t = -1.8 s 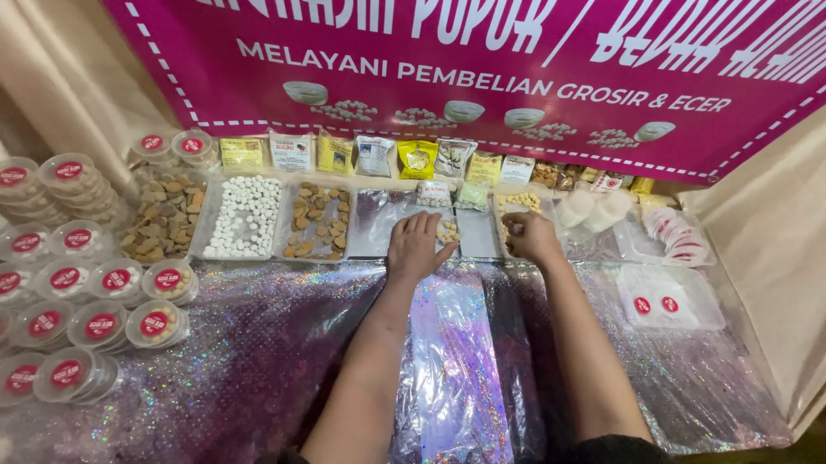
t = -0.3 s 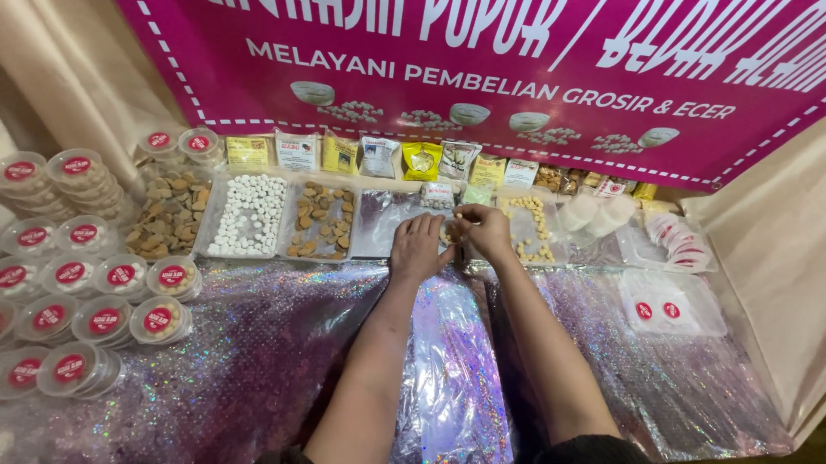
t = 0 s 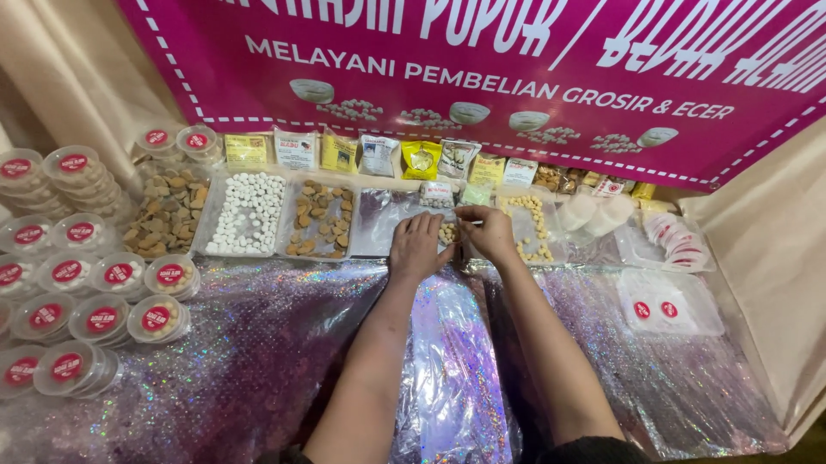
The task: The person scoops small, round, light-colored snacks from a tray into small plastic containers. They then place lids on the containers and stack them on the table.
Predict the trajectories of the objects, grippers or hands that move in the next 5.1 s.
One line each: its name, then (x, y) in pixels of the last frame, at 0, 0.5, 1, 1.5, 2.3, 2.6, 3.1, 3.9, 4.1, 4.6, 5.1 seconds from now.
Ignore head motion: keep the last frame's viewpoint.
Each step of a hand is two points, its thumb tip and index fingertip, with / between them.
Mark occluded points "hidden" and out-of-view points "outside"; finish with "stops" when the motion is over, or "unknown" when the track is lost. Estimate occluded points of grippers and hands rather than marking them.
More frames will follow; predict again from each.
small clear lid with red label: (669, 309) (669, 309) (669, 309) (669, 309) (669, 309) (669, 309) (669, 309) (669, 309) (669, 309) (669, 311) (687, 298)
right hand: (460, 222)/(455, 209) (469, 237)/(452, 228) (472, 242)/(457, 235) (473, 237)/(457, 229) (469, 238)/(456, 230) (466, 238)/(459, 234) (472, 239)/(460, 228) (660, 273)/(653, 258) (664, 308)/(667, 284) (640, 320)/(654, 290) (656, 302)/(673, 275)

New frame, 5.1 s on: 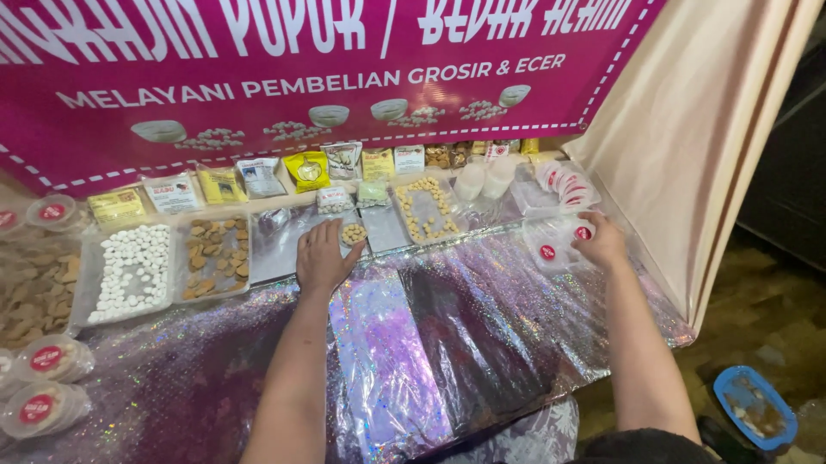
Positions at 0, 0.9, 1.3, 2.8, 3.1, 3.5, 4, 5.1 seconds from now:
small clear plastic cup of snacks: (352, 235) (352, 235) (346, 236) (343, 237) (339, 236) (337, 227) stops
small clear lid with red label: (583, 233) (376, 222) (345, 234) (327, 237) (322, 238) (320, 228) (321, 235) (322, 228)
left hand: (364, 245)/(338, 221) (338, 243)/(334, 217) (333, 232)/(339, 218) (336, 224)/(340, 230) (334, 206)/(342, 229) (327, 207)/(340, 227) stops
right hand: (572, 244)/(580, 215) (390, 235)/(392, 197) (363, 240)/(357, 212) (355, 243)/(345, 221) (345, 254)/(336, 214) (342, 201)/(350, 219) (338, 208)/(345, 223) (341, 202)/(343, 216)

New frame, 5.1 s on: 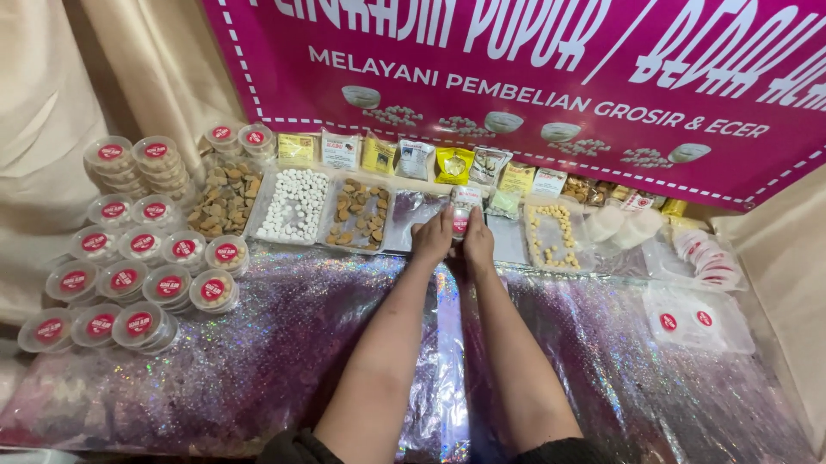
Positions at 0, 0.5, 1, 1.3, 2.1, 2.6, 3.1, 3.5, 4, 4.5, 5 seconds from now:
small clear plastic cup of snacks: (460, 227) (461, 226) (462, 226) (460, 226) (460, 223) (460, 224) (460, 226) (446, 215) (301, 203) (257, 251) (280, 265)
small clear lid with red label: (460, 224) (461, 224) (464, 224) (461, 223) (462, 221) (461, 223) (462, 224) (446, 212) (301, 202) (256, 248) (279, 262)
left hand: (452, 205)/(455, 218) (453, 207)/(452, 227) (452, 216)/(451, 228) (449, 211)/(451, 221) (464, 239)/(461, 201) (462, 242)/(459, 204) (467, 242)/(461, 206) (455, 230)/(444, 192) (321, 216)/(307, 182) (278, 258)/(267, 225) (301, 276)/(296, 241)
right hand: (473, 206)/(463, 218) (470, 207)/(462, 226) (482, 209)/(463, 225) (485, 212)/(458, 241) (476, 206)/(471, 207) (480, 209)/(461, 224) (484, 211)/(468, 225) (492, 214)/(472, 216) (481, 209)/(471, 215) (475, 209)/(469, 213) (471, 210)/(469, 215)

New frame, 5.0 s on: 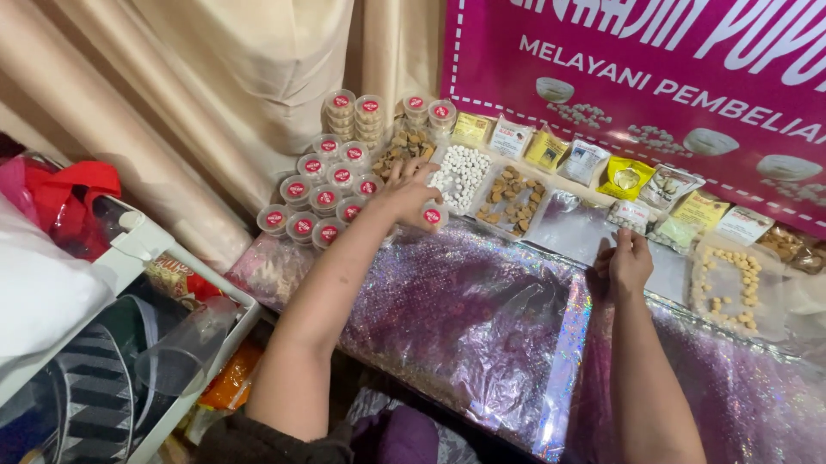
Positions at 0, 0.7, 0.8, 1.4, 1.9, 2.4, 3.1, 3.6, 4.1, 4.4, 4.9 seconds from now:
small clear plastic cup: hidden hidden hidden hidden hidden hidden outside outside outside (736, 276) (621, 264)
left hand: (435, 237)/(439, 207) (415, 235)/(430, 213) (420, 231)/(432, 214) (580, 271)/(588, 247) (579, 274)/(589, 244) (576, 279)/(589, 246) (576, 278)/(583, 241) stops
right hand: (621, 229)/(616, 234) (623, 232)/(618, 237) (623, 232)/(618, 236) (620, 234)/(615, 237) (606, 242)/(609, 238) (802, 289)/(814, 279) outside outside outside (708, 281)/(754, 263) (604, 275)/(628, 268)

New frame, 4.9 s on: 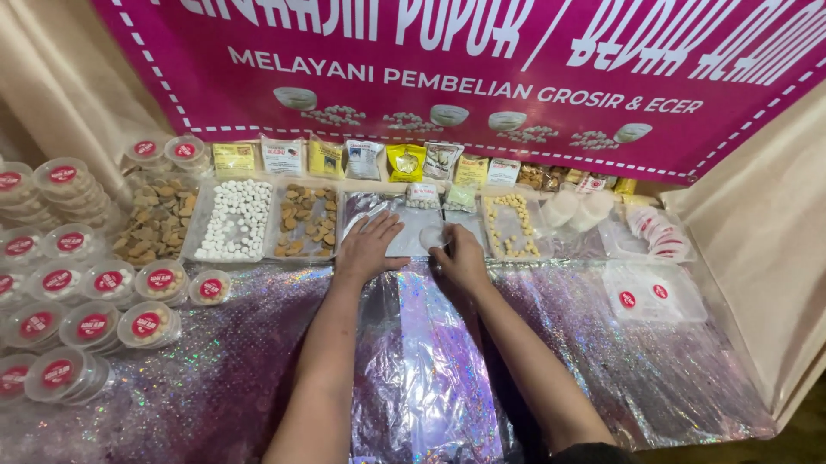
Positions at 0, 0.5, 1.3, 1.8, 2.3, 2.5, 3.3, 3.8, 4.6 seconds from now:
small clear plastic cup: (563, 206) (577, 192) (602, 169) (610, 200) (601, 204) stops
right hand: (429, 250)/(444, 235) (550, 172)/(553, 173) (597, 161)/(609, 152) (615, 197)/(622, 198) (606, 195)/(618, 194) (569, 199)/(572, 191) (493, 238)/(490, 228) (493, 240)/(493, 231) (506, 246)/(504, 241)

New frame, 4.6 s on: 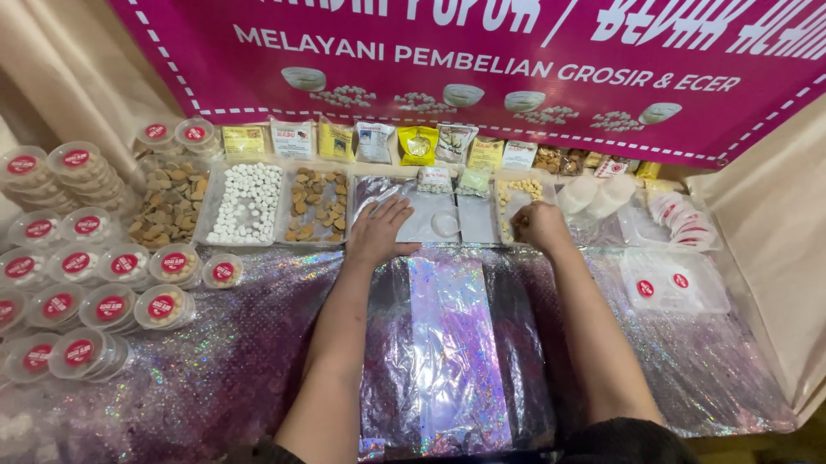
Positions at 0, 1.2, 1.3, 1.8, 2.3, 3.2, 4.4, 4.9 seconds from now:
left hand: (421, 249)/(412, 210) (424, 250)/(415, 210) (424, 250)/(414, 211) (424, 250)/(415, 210) (422, 249)/(413, 209) (434, 233)/(419, 205) (452, 235)/(440, 205) (452, 237)/(443, 206)
right hand: (517, 231)/(515, 227) (464, 219)/(459, 215) (456, 221)/(452, 218) (454, 219)/(449, 218) (439, 242)/(450, 201) (425, 230)/(456, 198) (496, 223)/(504, 220) (485, 212)/(503, 224)

